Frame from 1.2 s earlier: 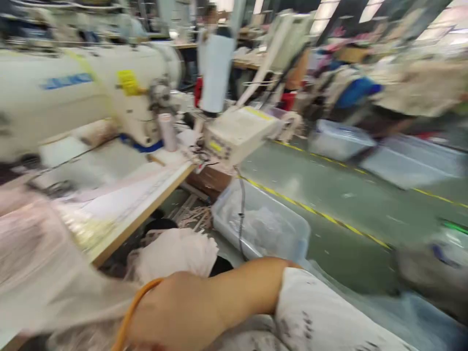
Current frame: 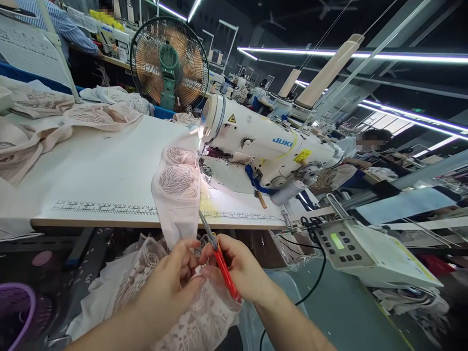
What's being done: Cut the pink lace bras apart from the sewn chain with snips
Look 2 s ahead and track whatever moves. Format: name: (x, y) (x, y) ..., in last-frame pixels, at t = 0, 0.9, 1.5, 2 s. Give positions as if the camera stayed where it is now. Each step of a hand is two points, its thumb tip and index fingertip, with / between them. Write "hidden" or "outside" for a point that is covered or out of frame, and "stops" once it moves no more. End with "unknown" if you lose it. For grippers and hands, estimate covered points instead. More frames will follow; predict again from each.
red and orange handled scissors: (218, 253) (229, 282) (227, 293) (222, 284)
pink lace bra: (201, 314) (193, 307) (190, 308) (188, 310)
left hand: (202, 272)/(201, 247) (204, 267)/(189, 280) (202, 275)/(197, 279) (200, 270)/(190, 282)
right hand: (199, 276)/(208, 263) (227, 307)/(233, 287) (217, 318)/(231, 296) (208, 299)/(229, 294)

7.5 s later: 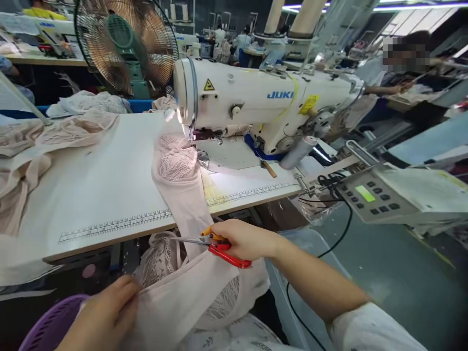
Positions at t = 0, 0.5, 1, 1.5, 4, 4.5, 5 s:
red and orange handled scissors: (212, 246) (204, 249) (201, 239) (204, 244) (229, 293) (241, 283) (258, 258)
pink lace bra: (197, 297) (227, 285) (226, 280) (229, 280) (194, 337) (208, 317) (223, 297)
left hand: (141, 294)/(145, 299) (198, 266)/(197, 274) (200, 260)/(187, 272) (204, 258)/(201, 258) (202, 308)/(203, 308) unknown
right hand: (221, 253)/(225, 246) (215, 258)/(223, 248) (211, 252)/(222, 241) (212, 255)/(220, 243) (220, 306)/(231, 304) (238, 295)/(256, 282) (236, 267)/(243, 262)

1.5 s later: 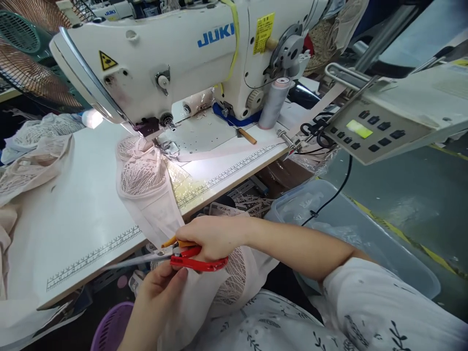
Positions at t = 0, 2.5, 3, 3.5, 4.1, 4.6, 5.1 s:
red and orange handled scissors: (178, 256) (218, 296) (227, 284) (236, 255) (205, 245) (229, 260) (238, 262)
pink lace bra: (216, 283) (192, 350) (196, 333) (201, 313) (210, 306) (203, 312) (203, 311)
left hand: (186, 267)/(188, 265) (195, 319)/(197, 317) unknown
right hand: (191, 263)/(194, 250) (212, 312)/(222, 308) (226, 297)/(241, 280) (214, 273)/(224, 262) (183, 277)/(192, 258) (222, 296)/(234, 258) (234, 295)/(242, 258)

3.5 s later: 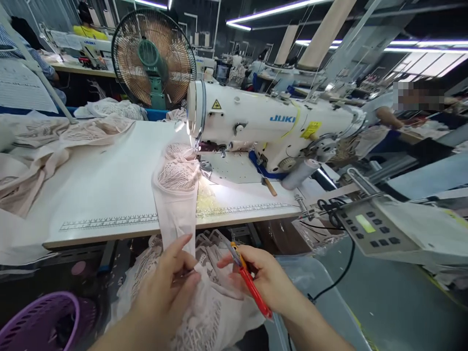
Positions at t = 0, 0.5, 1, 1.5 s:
red and orange handled scissors: (246, 274) (229, 251) (238, 275) (237, 286)
left hand: (190, 270)/(191, 238) (206, 277)/(204, 258) (207, 267)/(199, 279) (205, 266)/(200, 273)
right hand: (223, 280)/(231, 276) (205, 267)/(211, 257) (228, 301)/(239, 278) (224, 315)/(241, 284)

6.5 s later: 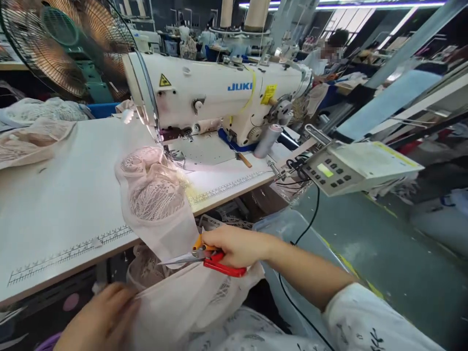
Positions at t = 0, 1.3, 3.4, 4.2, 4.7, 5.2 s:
red and orange handled scissors: (205, 256) (191, 262) (269, 242) (219, 285) (225, 297) (236, 302)
pink lace bra: (194, 302) (218, 291) (206, 299) hidden hidden (181, 340)
left hand: (142, 302)/(145, 300) (197, 272)/(190, 291) (171, 307)/(177, 316) unknown
right hand: (213, 262)/(216, 257) (208, 270)/(214, 257) (253, 241)/(267, 246) (228, 296)/(234, 280) (236, 298)/(241, 286) (245, 299)/(246, 295)

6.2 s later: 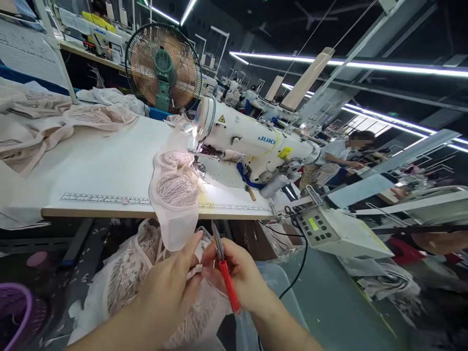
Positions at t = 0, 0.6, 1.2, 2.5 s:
red and orange handled scissors: (224, 266) (220, 276) (212, 261) (219, 260)
pink lace bra: (196, 314) (172, 330) (171, 317) (193, 266)
left hand: (193, 269)/(200, 235) (191, 279)/(184, 298) (189, 271)/(175, 291) (201, 240)/(187, 252)
right hand: (200, 277)/(209, 266) (192, 280)/(204, 275) (181, 270)/(199, 262) (209, 264)/(224, 268)

